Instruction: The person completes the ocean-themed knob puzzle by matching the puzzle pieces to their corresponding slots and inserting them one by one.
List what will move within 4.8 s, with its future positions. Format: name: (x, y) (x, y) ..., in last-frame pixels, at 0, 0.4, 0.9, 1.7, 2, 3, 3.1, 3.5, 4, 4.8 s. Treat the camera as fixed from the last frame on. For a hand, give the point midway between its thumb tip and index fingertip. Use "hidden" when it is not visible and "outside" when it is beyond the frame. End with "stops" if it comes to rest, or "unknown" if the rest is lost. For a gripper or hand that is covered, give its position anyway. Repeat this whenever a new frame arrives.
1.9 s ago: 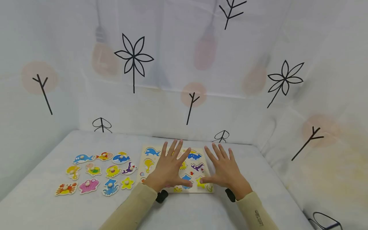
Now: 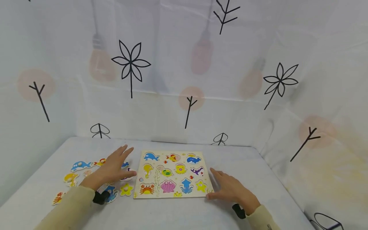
dark blue whale puzzle piece: (122, 164) (122, 164) (121, 163) (122, 164) (122, 164) (131, 163) (134, 162) (146, 162) (161, 163) (178, 166)
left hand: (139, 162) (132, 163) (128, 165) (127, 165) (127, 165) (136, 162) (138, 162) (150, 162) (165, 163) (181, 165)

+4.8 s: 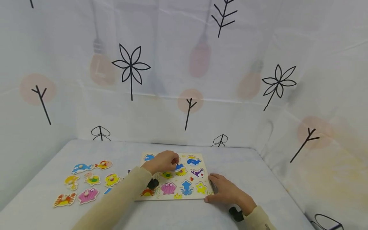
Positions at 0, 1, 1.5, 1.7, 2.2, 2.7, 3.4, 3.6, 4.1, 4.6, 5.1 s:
dark blue whale puzzle piece: (178, 167) (191, 163) (194, 162) stops
left hand: (181, 167) (194, 164) (196, 163) (197, 163) (199, 162) stops

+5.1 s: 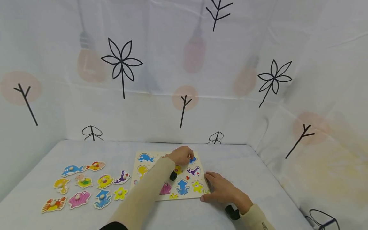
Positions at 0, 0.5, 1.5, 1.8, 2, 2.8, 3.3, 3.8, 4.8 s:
red and yellow fish puzzle piece: (95, 166) (95, 166) (95, 166) (95, 166) (95, 166) (95, 166) (96, 165) (97, 166) (103, 164)
left hand: (196, 161) (196, 161) (161, 169) (150, 169) (140, 168) (111, 168) (104, 167) (103, 168) (110, 164)

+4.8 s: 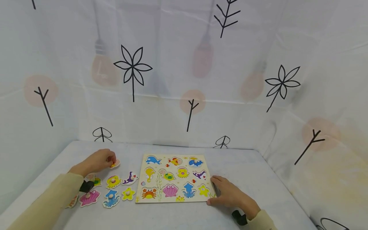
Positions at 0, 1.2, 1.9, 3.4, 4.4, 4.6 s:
red and yellow fish puzzle piece: (113, 164) (157, 163) (170, 163) (176, 161) stops
left hand: (119, 165) (163, 163) (176, 163) (182, 163) stops

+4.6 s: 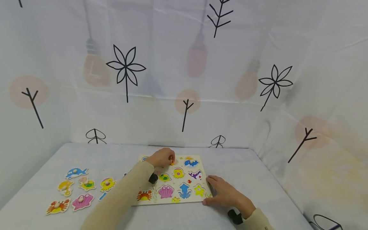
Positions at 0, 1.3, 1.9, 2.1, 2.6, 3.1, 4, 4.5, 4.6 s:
left hand: (178, 163) (153, 169) (130, 175) (120, 175) (93, 171) (82, 172) stops

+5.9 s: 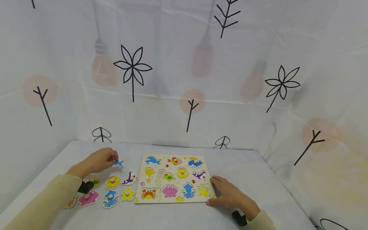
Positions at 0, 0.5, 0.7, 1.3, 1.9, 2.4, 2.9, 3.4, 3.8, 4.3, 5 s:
light blue dolphin puzzle piece: (114, 164) (130, 163) (135, 163) (146, 161) (152, 161) stops
left hand: (121, 164) (136, 163) (140, 163) (151, 161) (156, 161) (157, 161) (158, 160) (158, 161) (157, 160) (147, 169) (140, 181)

